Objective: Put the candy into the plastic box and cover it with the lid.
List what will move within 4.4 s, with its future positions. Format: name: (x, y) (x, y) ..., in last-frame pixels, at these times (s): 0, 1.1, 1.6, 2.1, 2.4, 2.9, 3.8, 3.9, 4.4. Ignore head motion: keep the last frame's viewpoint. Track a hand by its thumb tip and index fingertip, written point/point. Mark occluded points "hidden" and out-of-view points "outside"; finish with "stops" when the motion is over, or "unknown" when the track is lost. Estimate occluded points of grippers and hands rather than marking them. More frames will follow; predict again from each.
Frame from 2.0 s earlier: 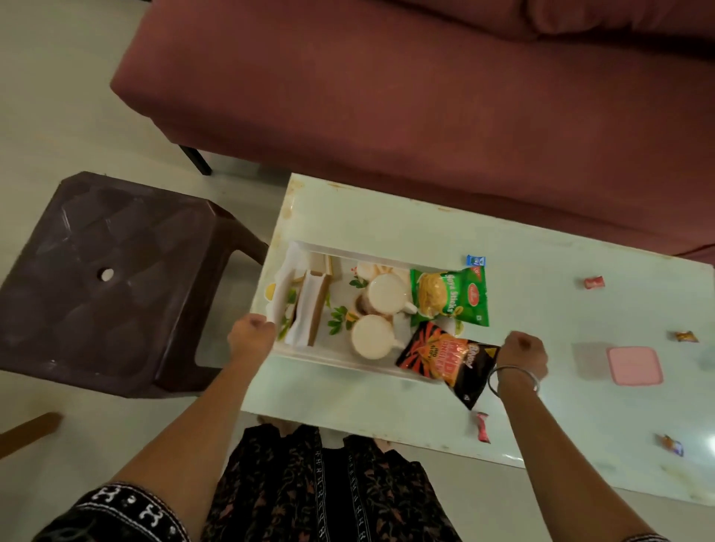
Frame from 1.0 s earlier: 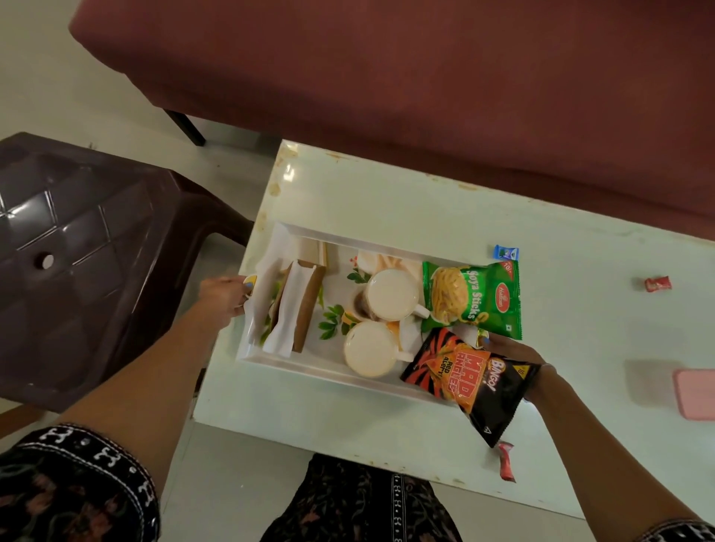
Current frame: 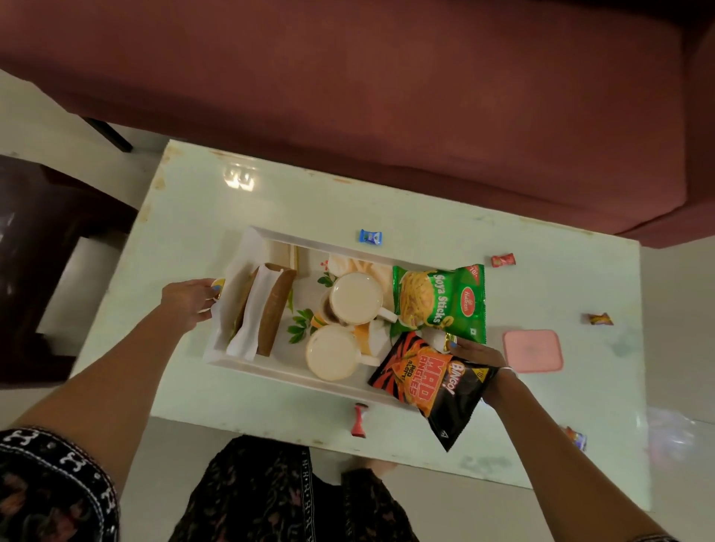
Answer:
white serving tray with snacks and mugs: (333, 321) (361, 324) stops
pink plastic lid: (533, 350) (533, 350) (533, 350) (530, 348) (527, 347) (525, 413) (579, 381) (579, 371) (578, 373)
clear plastic box: (531, 353) (531, 353) (531, 353) (530, 352) (527, 352) (517, 421) (515, 432) (520, 431) (513, 406)
left hand: (221, 295)/(218, 287) (250, 298)/(255, 294) (328, 317)/(325, 300) (512, 467)/(526, 468) (524, 456)/(537, 454) (515, 419)/(518, 435) (501, 425)/(516, 440) (502, 425)/(521, 445) (502, 441)/(516, 458)
right hand: (449, 352)/(448, 344) (466, 353)/(464, 347) (552, 376)/(544, 371) (514, 367)/(552, 343) (501, 347)/(520, 333) (523, 437)/(524, 373) (565, 399)/(591, 357) (566, 390)/(589, 361) (537, 409)/(534, 397)

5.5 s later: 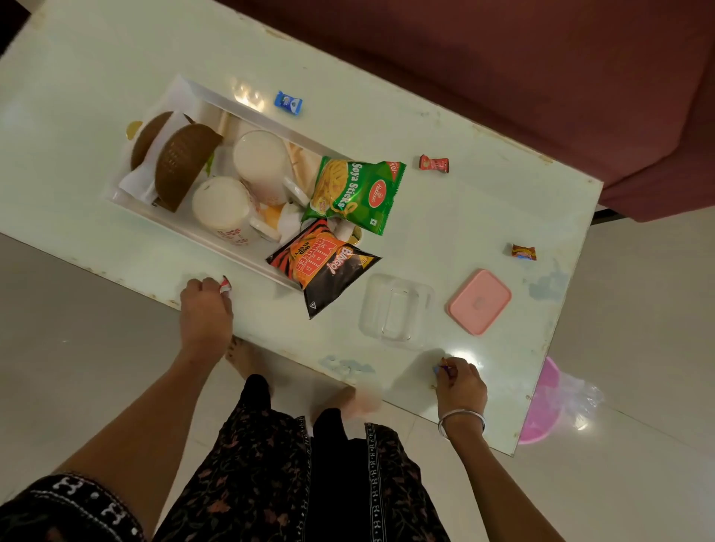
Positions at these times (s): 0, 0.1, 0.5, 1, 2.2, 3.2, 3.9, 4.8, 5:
red wrapped candy: (225, 287) (228, 292) (387, 339) (396, 306) stops
blue and orange wrapped candy: (444, 368) (448, 362) (430, 338) (412, 308) (412, 308) (412, 308) (412, 308) (412, 308) hidden
red wrapped candy: (433, 164) (433, 164) (433, 164) (433, 164) (433, 164) (444, 254) (411, 308) stops
blue wrapped candy: (288, 103) (288, 103) (288, 103) (288, 103) (288, 103) (288, 103) (298, 99) (352, 128) (405, 269)
left hand: (222, 291)/(212, 293) (229, 302)/(221, 308) (394, 337)/(395, 341) (402, 325)/(406, 316) (464, 183)/(463, 166) (440, 255)/(431, 242) (299, 88)/(297, 72) (356, 133)/(341, 122) (412, 272)/(400, 265)
right hand: (441, 368)/(443, 367) (447, 366)/(446, 366) (431, 337)/(428, 337) (478, 277)/(482, 274) (437, 302)/(420, 278) (476, 288)/(467, 272) (436, 285)/(435, 273) (443, 269)/(441, 258) (464, 289)/(461, 278)

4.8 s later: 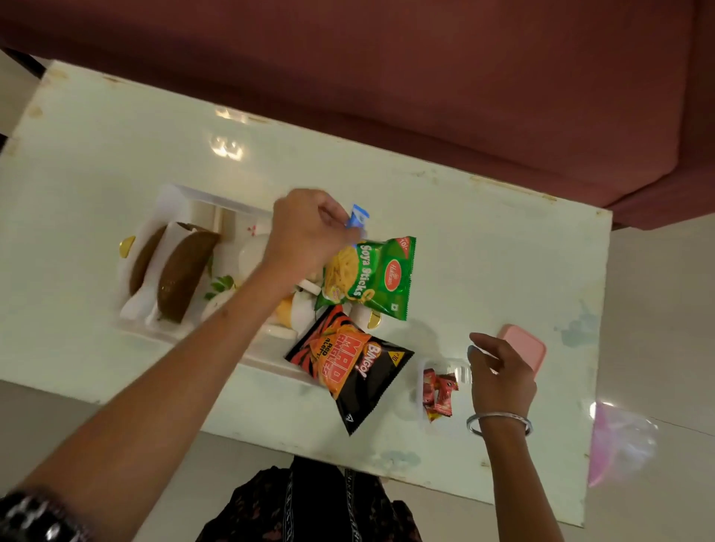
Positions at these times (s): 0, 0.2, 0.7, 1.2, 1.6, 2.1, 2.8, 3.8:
pink plastic lid: (518, 352) (518, 352) (518, 352) (510, 362) (454, 393) (445, 396) (448, 397) (446, 383)
clear plastic box: (444, 392) (444, 392) (444, 392) (440, 393) (426, 392) (432, 396) (441, 398) (439, 385)
blue wrapped candy: (357, 218) (439, 357) (455, 407) (455, 413) hidden hidden hidden hidden
left hand: (367, 233)/(350, 226) (452, 373)/(438, 366) (454, 418)/(438, 395) (407, 419)/(411, 392) (402, 420)/(415, 395) (422, 423)/(411, 375) (436, 433)/(426, 351) (434, 425)/(393, 359)
right hand: (478, 348)/(472, 335) (503, 366)/(497, 352) (509, 368)/(541, 364) (487, 363)/(536, 357) (425, 411)/(470, 372) (431, 419)/(467, 364) (463, 433)/(462, 348) (463, 401)/(463, 390)

